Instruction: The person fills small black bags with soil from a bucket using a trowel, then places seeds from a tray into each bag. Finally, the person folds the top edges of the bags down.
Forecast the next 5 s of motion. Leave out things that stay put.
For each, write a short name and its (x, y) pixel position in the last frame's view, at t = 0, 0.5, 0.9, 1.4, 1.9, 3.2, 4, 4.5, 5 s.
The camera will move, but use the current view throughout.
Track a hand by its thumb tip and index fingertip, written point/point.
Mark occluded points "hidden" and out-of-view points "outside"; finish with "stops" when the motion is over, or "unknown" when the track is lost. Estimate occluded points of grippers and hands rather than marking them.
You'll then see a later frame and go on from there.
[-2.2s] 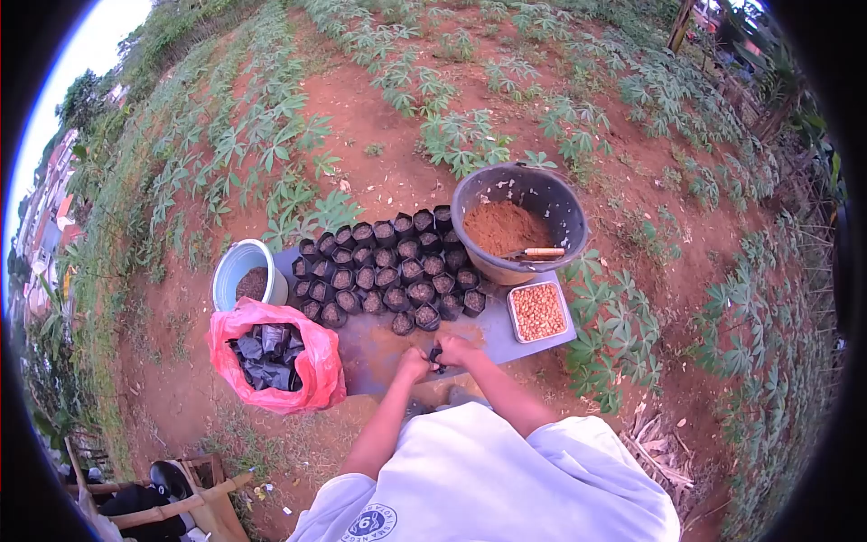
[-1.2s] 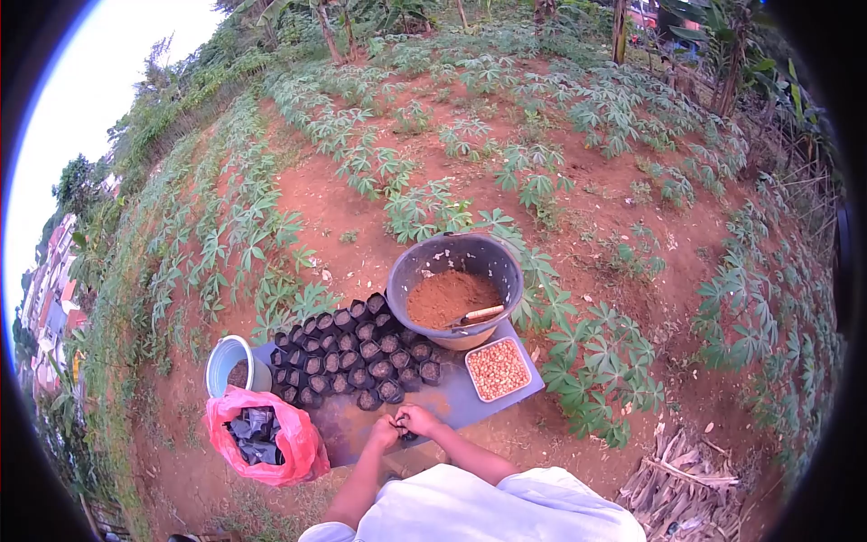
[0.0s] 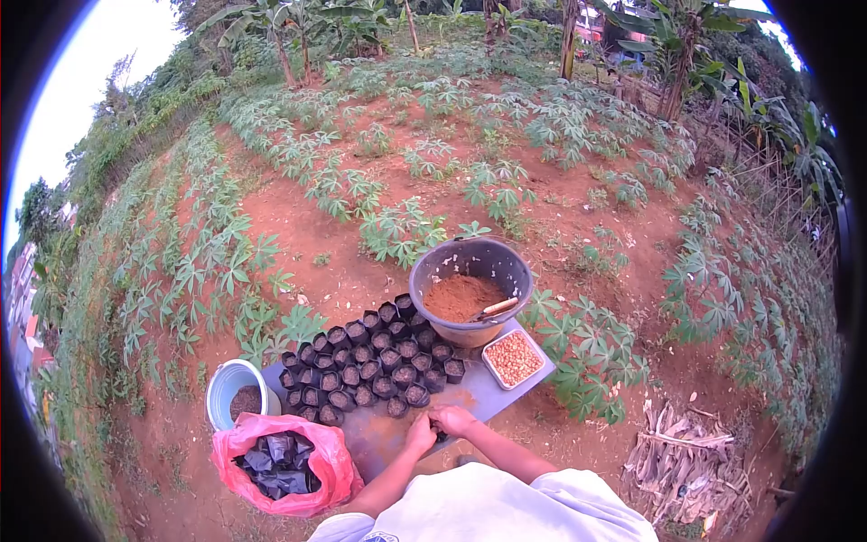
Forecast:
right hand: (434, 424)/(436, 419) (450, 432)/(435, 422) (456, 435)/(433, 420) (447, 432)/(442, 418) (441, 436)/(449, 443) (444, 430)/(455, 423) stops

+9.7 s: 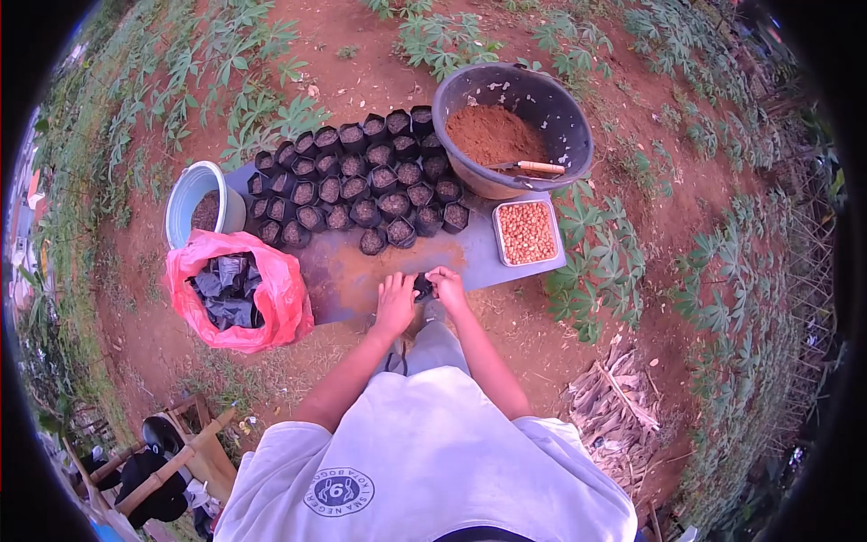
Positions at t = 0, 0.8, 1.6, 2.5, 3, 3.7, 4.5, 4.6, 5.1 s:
left hand: (416, 294)/(415, 276) (411, 295)/(414, 280) (413, 297)/(421, 280) (414, 289)/(412, 278) (415, 289)/(412, 279) (406, 292)/(411, 279) (404, 285)/(399, 285) (407, 285)/(401, 290) (410, 293)/(404, 303)
right hand: (428, 274)/(427, 278) (434, 271)/(436, 269) (431, 284)/(434, 283) (424, 289)/(422, 275) (424, 308)/(426, 278) (424, 305)/(426, 275) (426, 291)/(430, 288) (425, 291)/(431, 289) (416, 306)/(429, 303)

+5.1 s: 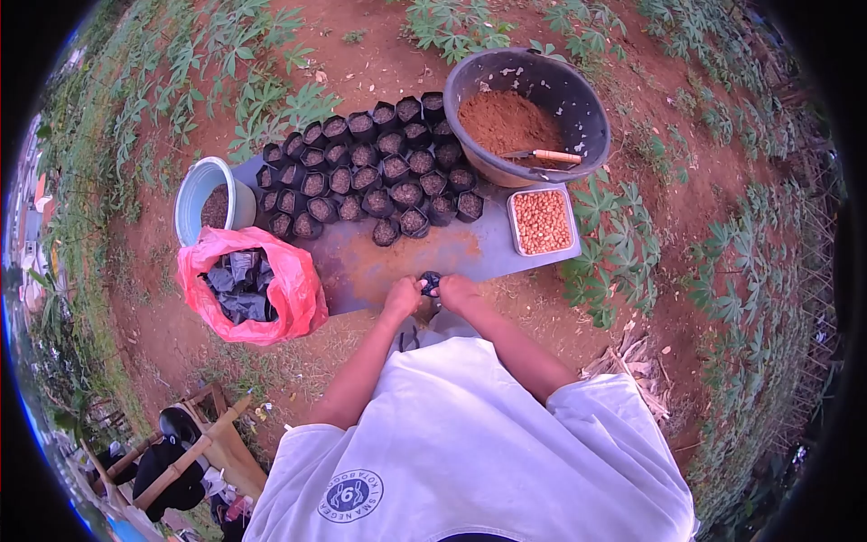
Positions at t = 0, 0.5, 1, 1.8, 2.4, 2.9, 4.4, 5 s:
small black plastic planting bag: (429, 283) (429, 275) (427, 261) (426, 262) (429, 264) (425, 262) (438, 272) (434, 270)
left hand: (424, 283)/(418, 293) (419, 274)/(415, 287) (418, 262)/(420, 278) (419, 261)/(411, 263) (436, 279)/(422, 267) (432, 271)/(416, 261) (439, 271)/(417, 271) (441, 270)/(422, 272)
right hand: (430, 296)/(444, 293) (433, 281)/(445, 278) (434, 265)/(445, 263) (431, 272)/(443, 271) (431, 267)/(444, 262) (430, 269)/(442, 262) (443, 281)/(452, 277) (438, 280)/(448, 272)

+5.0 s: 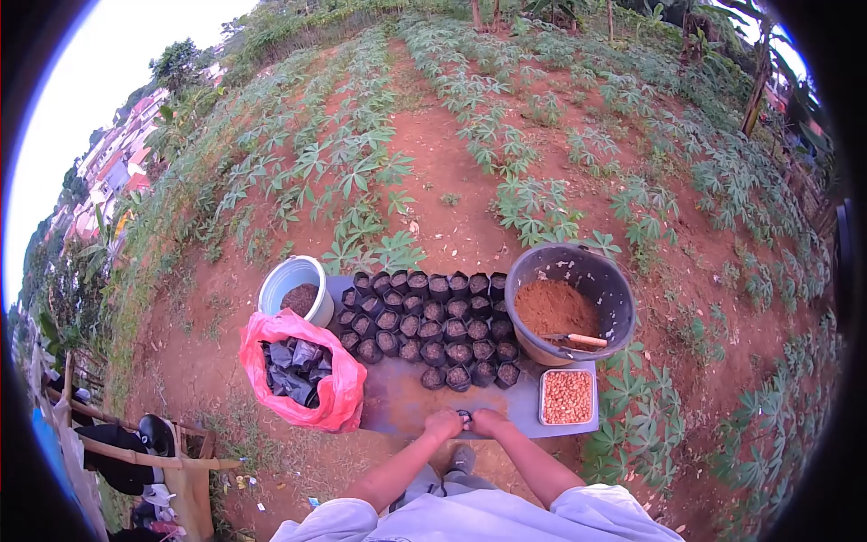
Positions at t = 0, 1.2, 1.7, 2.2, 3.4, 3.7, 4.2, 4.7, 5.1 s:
left hand: (469, 419)/(452, 418) (457, 420)/(451, 433) (455, 426)/(446, 428) (458, 423)/(450, 430) (446, 423)/(437, 425) (445, 420)/(437, 418) (441, 424)/(434, 422) (445, 426)/(439, 425) (449, 416)/(442, 428)
right hand: (465, 428)/(475, 425) (460, 426)/(472, 426) (462, 424)/(470, 422) (467, 426)/(470, 425) (449, 425)/(460, 427) (448, 425)/(458, 426) (451, 425)/(461, 428) (454, 428)/(459, 429) (453, 414)/(465, 417)

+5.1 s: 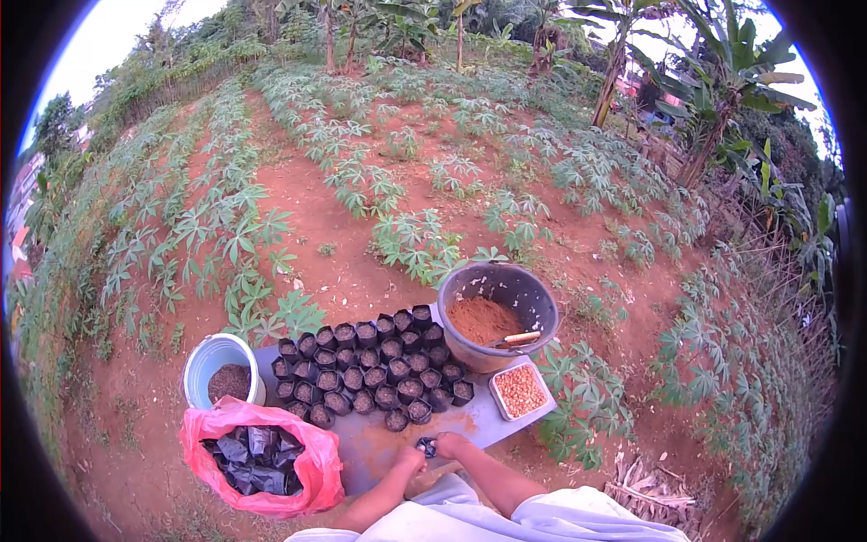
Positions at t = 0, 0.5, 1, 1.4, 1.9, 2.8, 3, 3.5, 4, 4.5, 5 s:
left hand: (426, 448)/(424, 462) (420, 440)/(411, 446) (420, 441)/(411, 449) (419, 441)/(407, 445) (420, 452)/(412, 465) (420, 453)/(410, 455) (422, 453)/(411, 453) (423, 460)/(415, 469) (419, 461)/(414, 468) (419, 451)/(410, 455) (411, 454)/(410, 461)

